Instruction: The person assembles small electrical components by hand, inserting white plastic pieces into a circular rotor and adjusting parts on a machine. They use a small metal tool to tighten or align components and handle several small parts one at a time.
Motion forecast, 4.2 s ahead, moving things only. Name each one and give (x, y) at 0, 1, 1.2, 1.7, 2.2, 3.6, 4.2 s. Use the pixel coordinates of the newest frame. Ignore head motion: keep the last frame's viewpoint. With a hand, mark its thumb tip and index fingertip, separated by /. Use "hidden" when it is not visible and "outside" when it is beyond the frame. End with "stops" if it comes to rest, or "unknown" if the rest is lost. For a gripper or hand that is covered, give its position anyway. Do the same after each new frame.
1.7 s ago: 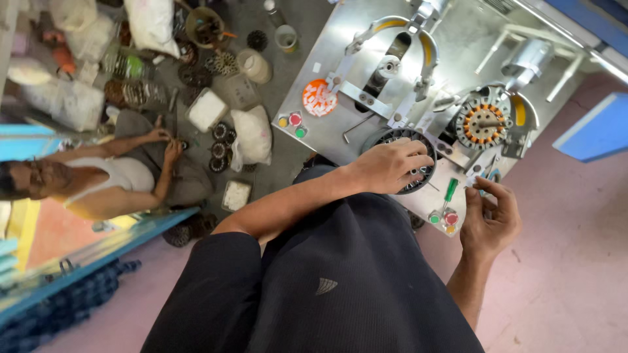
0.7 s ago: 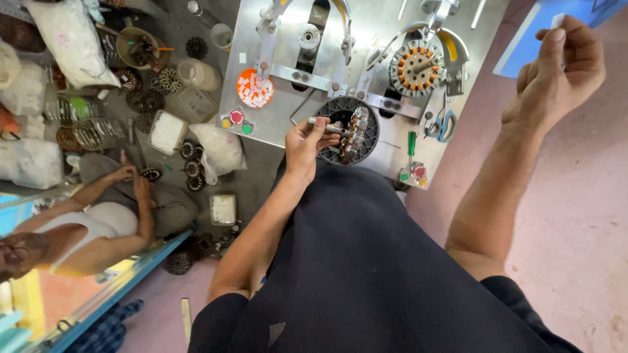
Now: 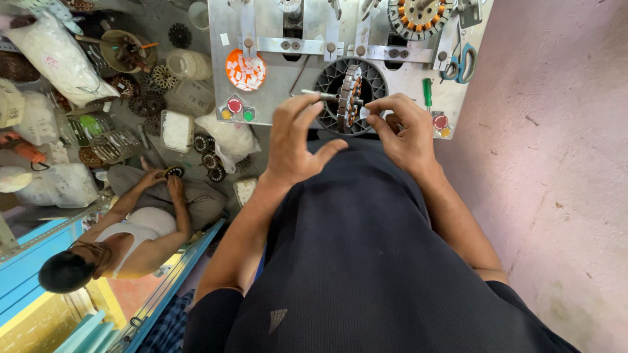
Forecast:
copper-wound rotor with steel shaft: (348, 98) (351, 97) (351, 96) (353, 98) (353, 102) (335, 108) (332, 125)
small white plastic insert: (365, 113) hidden hidden (359, 100) (360, 104) hidden hidden
left hand: (342, 144)/(316, 108) (351, 116)/(335, 81) (345, 109)/(345, 94) (341, 102)/(344, 96) (342, 106)/(345, 99) (328, 110)/(330, 104) (330, 114)/(345, 103)
right hand: (371, 116)/(371, 105) (364, 99)/(361, 93) (359, 96)/(359, 91) (365, 101)/(368, 95) (362, 105)/(365, 100) (344, 121)/(342, 115) (343, 121)/(340, 118)

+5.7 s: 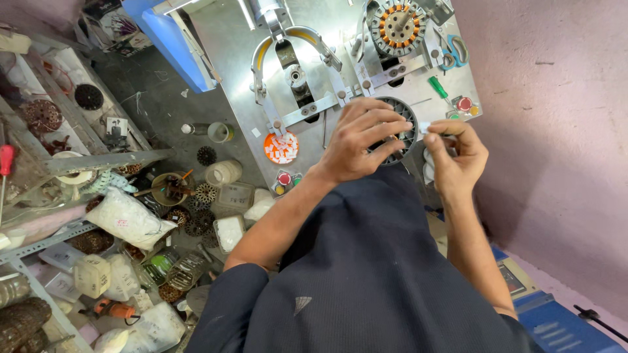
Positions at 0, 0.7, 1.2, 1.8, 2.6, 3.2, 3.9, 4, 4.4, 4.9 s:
copper-wound rotor with steel shaft: (391, 137) (387, 126) (396, 142) (398, 129) (400, 132) (410, 131) (412, 134) (411, 134) (411, 133) (406, 136)
small white plastic insert: (424, 127) (396, 153) (420, 143) (399, 136) (397, 136) (399, 141) (401, 148) hidden hidden hidden
left hand: (399, 146)/(403, 129) (387, 157)/(388, 154) (376, 157)/(399, 134) (392, 127)/(389, 125) (384, 135)/(388, 127) (395, 140)/(398, 131) (398, 143)/(402, 136) (398, 143)/(403, 135) (395, 138)/(396, 134) (406, 136)/(416, 131)
right hand: (429, 133)/(433, 132) (396, 157)/(403, 149) (423, 150)/(429, 140) (404, 142)/(408, 135) (400, 140)/(405, 136) (408, 145)/(409, 144) (406, 151)/(410, 148) (405, 151)/(409, 149) (406, 150)/(409, 146) (405, 149)/(413, 138)

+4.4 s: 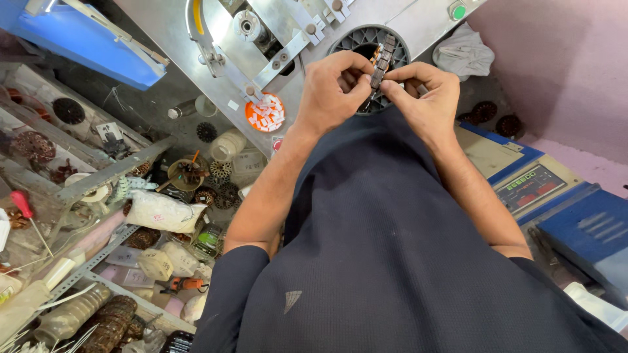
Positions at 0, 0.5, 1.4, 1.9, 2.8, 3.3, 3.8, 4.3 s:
copper-wound rotor with steel shaft: (380, 67) (371, 76) (373, 65) (373, 65) (385, 68) (380, 73) stops
small white plastic insert: hidden hidden (399, 82) (384, 96) (391, 67) hidden hidden hidden
left hand: (366, 76)/(367, 70) (376, 72)/(385, 63) (390, 85)/(390, 78) (379, 102)/(378, 97) (387, 114)/(398, 35) (387, 105)/(394, 42) (388, 112)/(397, 41) (391, 118)/(399, 39)
right hand: (386, 83)/(389, 77) (382, 85)/(390, 66) (407, 80)/(411, 76) (390, 100)/(393, 96) (397, 73)/(401, 64) (394, 73)/(397, 67) (391, 81)/(394, 75) (394, 78)/(396, 74)

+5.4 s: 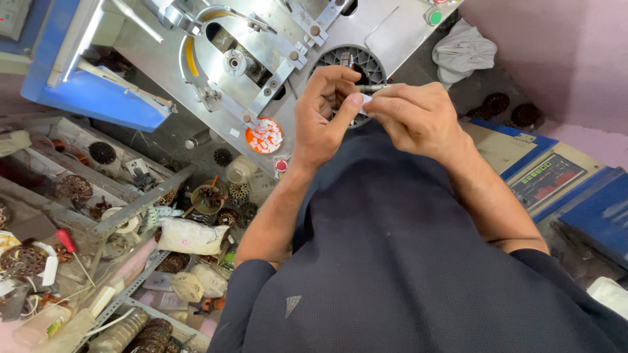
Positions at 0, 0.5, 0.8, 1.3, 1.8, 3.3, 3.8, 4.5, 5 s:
copper-wound rotor with steel shaft: (346, 78) (346, 78) (346, 78) (350, 92) (350, 93) (348, 95) (363, 55) (362, 76) (362, 76)
small white plastic insert: (365, 101) (365, 112) (355, 116) (356, 80) hidden hidden hidden hidden hidden
left hand: (357, 96)/(354, 78) (358, 122)/(358, 116) (348, 122)/(348, 118) (369, 126)/(351, 54) (369, 122)/(356, 60) (364, 131)/(339, 59) (397, 34)/outside outside outside
right hand: (372, 111)/(371, 106) (367, 115)/(370, 107) (356, 118)/(356, 103) (364, 84)/(365, 77) (365, 100)/(364, 83) (372, 57)/(376, 57) outside/(385, 2) outside outside

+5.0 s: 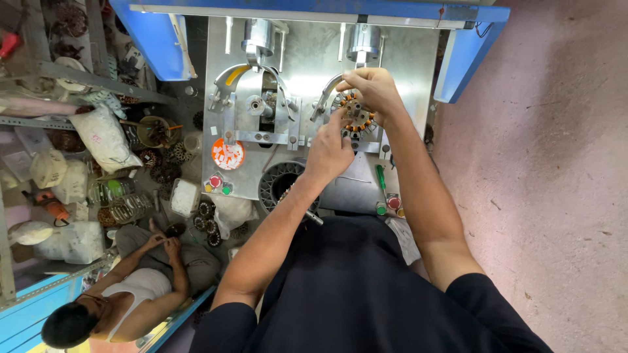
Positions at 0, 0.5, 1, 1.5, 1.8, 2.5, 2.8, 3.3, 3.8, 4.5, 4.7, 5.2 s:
metal Allen key: (353, 179) hidden hidden hidden hidden (341, 184) (352, 174) (407, 158) (383, 159) (386, 145) stops
left hand: (345, 138)/(344, 108) (375, 172)/(385, 153) (374, 189)/(377, 186) (367, 195)/(374, 195) (369, 191)/(375, 191) (377, 268)/(391, 256) (390, 236)/(396, 227) (399, 159)/(401, 160) (381, 135)/(382, 133) (375, 131)/(370, 128) stops
right hand: (346, 74)/(340, 83) (384, 161)/(378, 146) (391, 198)/(392, 192) (391, 199)/(388, 193) (391, 168)/(384, 175) (348, 189)/(339, 178) (361, 179)/(356, 173) (423, 164)/(425, 162) (389, 161)/(385, 165) (394, 150)/(388, 161) (390, 150)/(384, 161) (390, 150)/(390, 162)

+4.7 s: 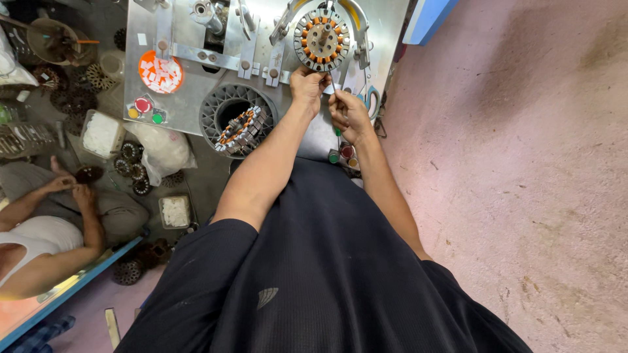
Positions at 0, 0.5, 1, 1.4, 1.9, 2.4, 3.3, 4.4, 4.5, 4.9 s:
metal Allen key: (333, 85) (333, 84) (324, 90) (325, 86) (327, 99) (346, 86) (349, 83) (351, 75) (353, 79) (323, 126)
left hand: (326, 70)/(322, 64) (326, 72)/(320, 68) (323, 75)/(321, 68) (320, 73)/(316, 64) (321, 71)/(316, 61) (318, 67)/(315, 67) (326, 74)/(314, 69) (339, 72)/(338, 67) (343, 78)/(342, 83) (341, 33)/(330, 35)
right hand: (340, 90)/(332, 101) (340, 90)/(338, 103) (330, 94)/(325, 106) (332, 91)/(330, 105) (337, 98)/(333, 109) (350, 101)/(346, 113) (357, 91)/(356, 105) (358, 82)/(360, 87) (360, 87)/(362, 93) (330, 131)/(335, 133)

